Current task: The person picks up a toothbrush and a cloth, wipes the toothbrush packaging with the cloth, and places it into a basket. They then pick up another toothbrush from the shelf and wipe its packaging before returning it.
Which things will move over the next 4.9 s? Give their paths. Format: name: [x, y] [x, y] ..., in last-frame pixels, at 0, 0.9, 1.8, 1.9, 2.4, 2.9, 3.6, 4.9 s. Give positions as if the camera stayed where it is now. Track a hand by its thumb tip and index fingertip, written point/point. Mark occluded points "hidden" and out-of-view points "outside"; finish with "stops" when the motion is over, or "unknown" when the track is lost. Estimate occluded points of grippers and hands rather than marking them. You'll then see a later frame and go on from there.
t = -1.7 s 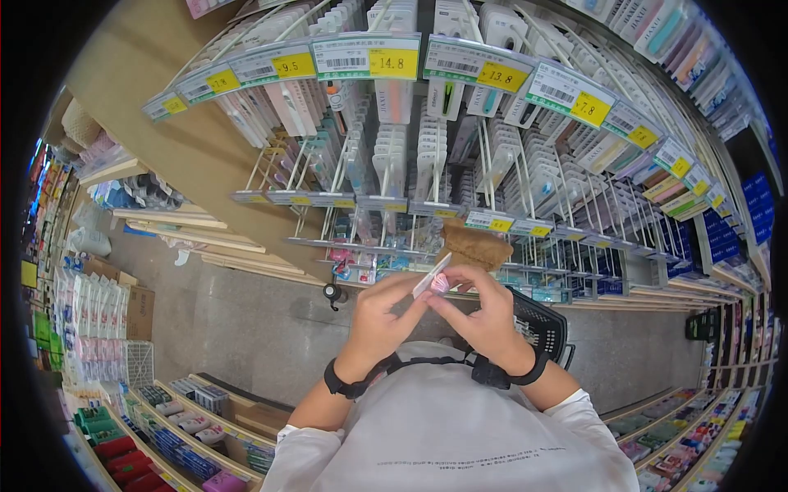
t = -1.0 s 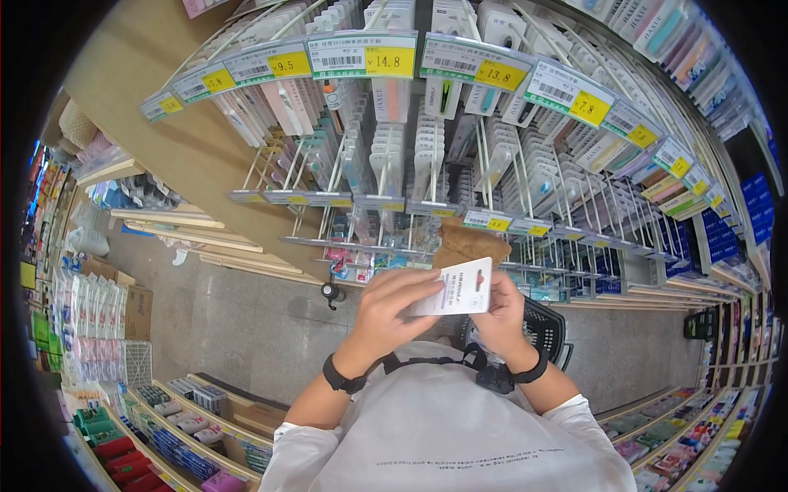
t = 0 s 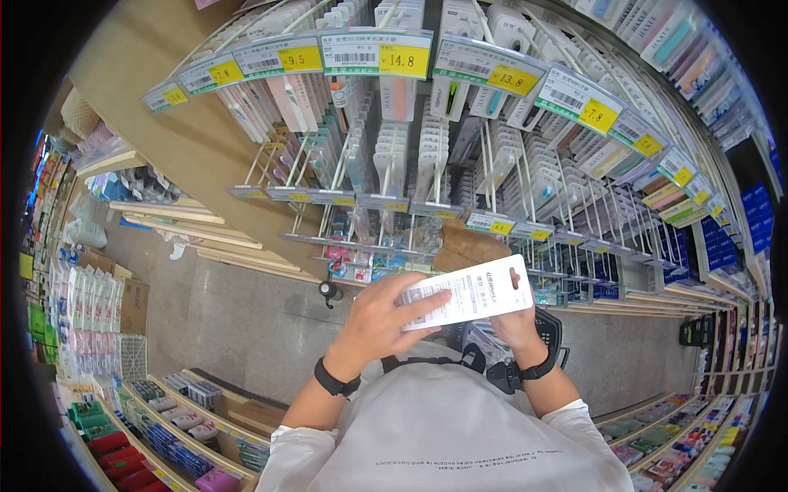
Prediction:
pink toothbrush in white packaging: [467, 294] [441, 280] [439, 296] [438, 296] [442, 314] [433, 312] [429, 317] [442, 315]
left hand: [432, 328]/[448, 297] [424, 301]/[431, 290] [429, 303]/[438, 291] [427, 300]/[436, 287] [434, 306]/[442, 297] [424, 300]/[436, 291] [419, 304]/[433, 298] [432, 301]/[442, 297]
right hand: [485, 297]/[490, 267] [452, 297]/[443, 286] [454, 303]/[442, 298] [453, 303]/[444, 298] [456, 305]/[443, 300] [446, 308]/[439, 304] [437, 323]/[434, 316] [462, 293]/[455, 276]

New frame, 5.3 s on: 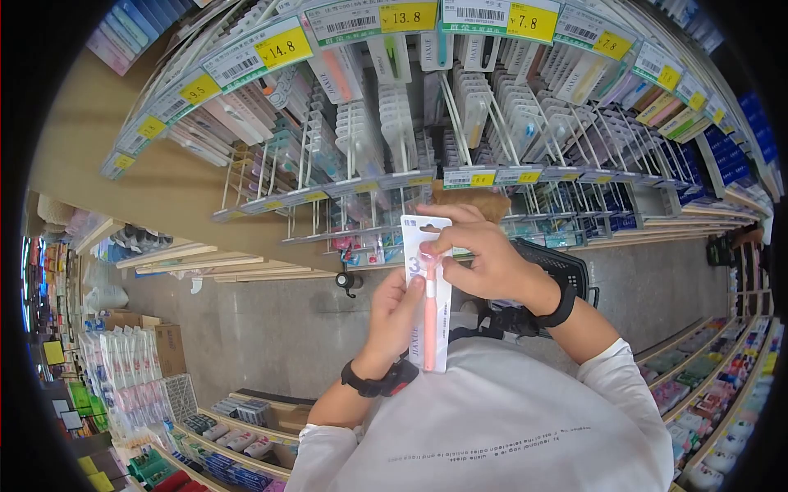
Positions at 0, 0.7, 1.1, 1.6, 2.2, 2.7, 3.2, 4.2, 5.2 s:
pink toothbrush in white packaging: [428, 294] [400, 269] [390, 266] [399, 276] [401, 294] [411, 309] [416, 322] [443, 327] [447, 336]
left hand: [417, 277]/[428, 269] [376, 248]/[391, 239] [354, 246]/[345, 225] [369, 260]/[353, 229] [374, 304]/[310, 224] [387, 300]/[329, 213] [393, 317]/[357, 218] [427, 310]/[413, 225] [440, 316]/[418, 234]
right hand: [446, 264]/[430, 252] [418, 278]/[413, 233] [446, 342]/[423, 318] [470, 355]/[453, 330] [481, 375]/[439, 352] [493, 393]/[445, 385] [483, 404]/[446, 384] [450, 295]/[442, 269] [450, 302]/[437, 279]

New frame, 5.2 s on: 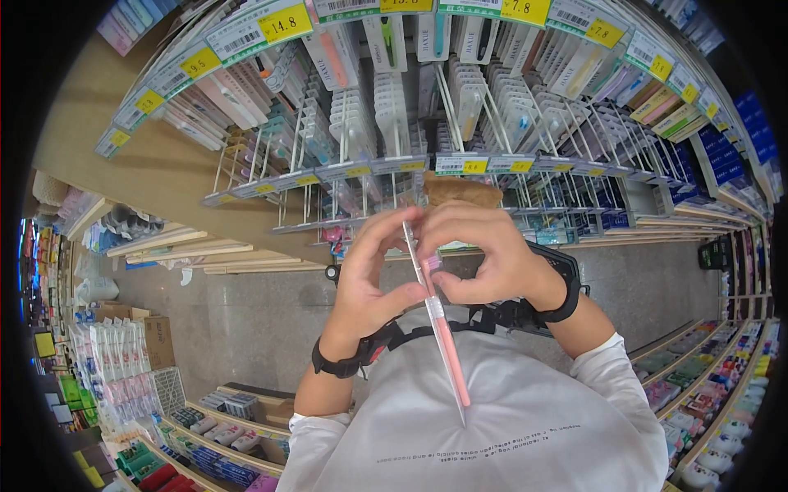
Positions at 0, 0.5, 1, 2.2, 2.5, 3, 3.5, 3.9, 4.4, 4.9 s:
pink toothbrush in white packaging: [437, 316] [438, 316] [438, 314] [420, 293] [423, 284] [423, 282] [420, 278] [411, 276] [408, 270] [419, 279]
left hand: [430, 294]/[410, 211] [429, 296]/[411, 211] [428, 294]/[408, 207] [397, 292]/[376, 206] [409, 280]/[418, 263] [413, 278]/[424, 269] [418, 289]/[424, 272] [407, 284]/[413, 267] [403, 268]/[419, 252] [407, 284]/[419, 266]
right hand: [440, 281]/[428, 256] [448, 276]/[430, 256] [450, 273]/[432, 253] [448, 327]/[427, 312] [449, 306]/[431, 298] [450, 303]/[436, 296] [448, 298]/[437, 286] [442, 313]/[424, 284] [433, 310]/[417, 270] [444, 292]/[426, 275]

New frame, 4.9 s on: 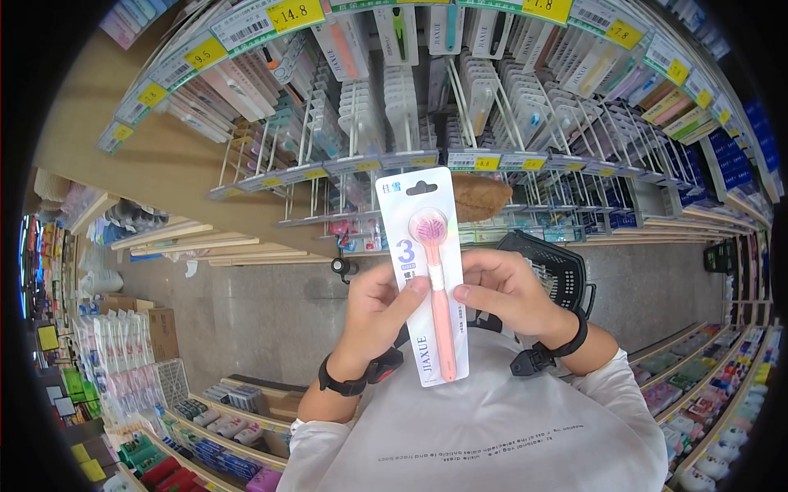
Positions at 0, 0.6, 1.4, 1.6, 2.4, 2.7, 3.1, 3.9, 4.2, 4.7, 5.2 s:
pink toothbrush in white packaging: [431, 278] [446, 285] [457, 283] [457, 281] [437, 271] [426, 255] [413, 251] [436, 258] [430, 264] [435, 265] [439, 270]
left hand: [419, 283]/[431, 265] [441, 322]/[436, 287] [466, 350]/[447, 282] [457, 340]/[449, 284] [428, 291]/[431, 275] [411, 266]/[402, 256] [415, 267]/[412, 245] [420, 267]/[421, 258] [424, 267]/[418, 265] [430, 274]/[422, 273] [432, 283]/[420, 279]
right hand: [457, 292]/[438, 274] [461, 286]/[429, 267] [455, 287]/[424, 270] [457, 282]/[431, 271] [456, 275]/[433, 270] [444, 290]/[427, 262] [436, 294]/[425, 252] [442, 265]/[439, 254] [439, 275]/[438, 264] [442, 274]/[438, 257] [437, 277]/[431, 255]

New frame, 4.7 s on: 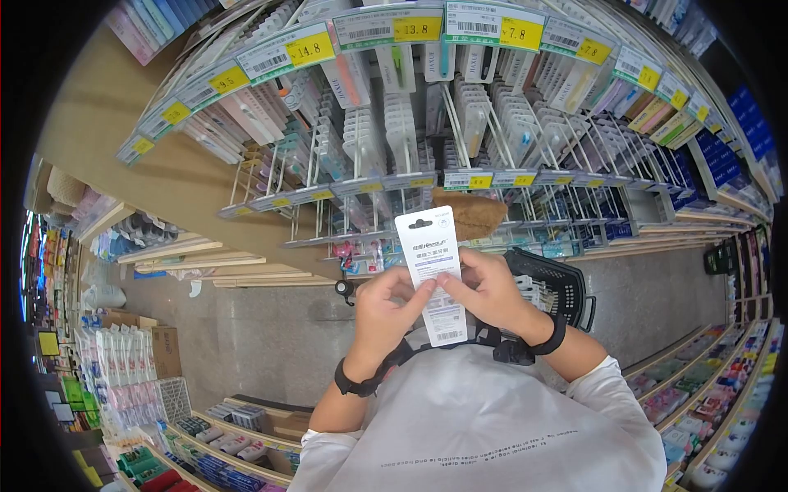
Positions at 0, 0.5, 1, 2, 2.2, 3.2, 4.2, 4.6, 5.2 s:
pink toothbrush in white packaging: [435, 274] [439, 280] [468, 292] [461, 320] [461, 316] [433, 274] [364, 285] [327, 281] [318, 273]
brown cloth: [474, 215] [474, 215] [474, 215] [474, 215] [474, 215] [474, 215] [450, 216] [450, 220] [390, 247]
left hand: [430, 283]/[423, 283] [432, 292]/[421, 288] [437, 302]/[435, 295] [446, 336]/[448, 333] [449, 330]/[446, 329] [430, 274]/[423, 273] [365, 290]/[360, 279] [325, 284]/[322, 275] [316, 271]/[318, 262]
right hand: [441, 282]/[437, 267] [436, 285]/[431, 266] [450, 298]/[453, 281] [461, 337]/[470, 310] [461, 332]/[471, 308] [444, 279]/[438, 260] [467, 233]/[467, 206] [473, 222]/[472, 217] [423, 255]/[426, 237]

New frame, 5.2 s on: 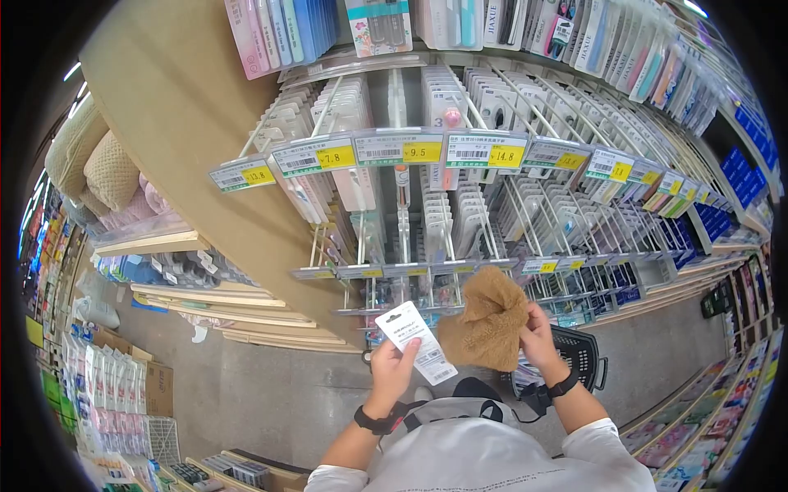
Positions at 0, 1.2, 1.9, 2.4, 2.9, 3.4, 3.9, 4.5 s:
pink toothbrush in white packaging: [417, 343] [475, 324] [522, 294] [534, 380] [529, 400] [540, 395] [551, 388] [527, 374]
brown cloth: [485, 321] [497, 323] [526, 333] [565, 319] [575, 343] [587, 337] [594, 353] [586, 354]
left hand: [416, 342]/[416, 333] [460, 378]/[455, 346] [526, 384]/[516, 337] [541, 428]/[537, 385] [541, 434]/[529, 404] [553, 418]/[551, 396] [566, 409]/[559, 392] [516, 392]/[503, 379]
right hand: [509, 327]/[512, 312] [482, 318]/[499, 292] [502, 358]/[508, 327] [554, 319]/[544, 308] [555, 363]/[551, 330] [564, 347]/[567, 314] [574, 364]/[571, 337] [566, 354]/[560, 321]

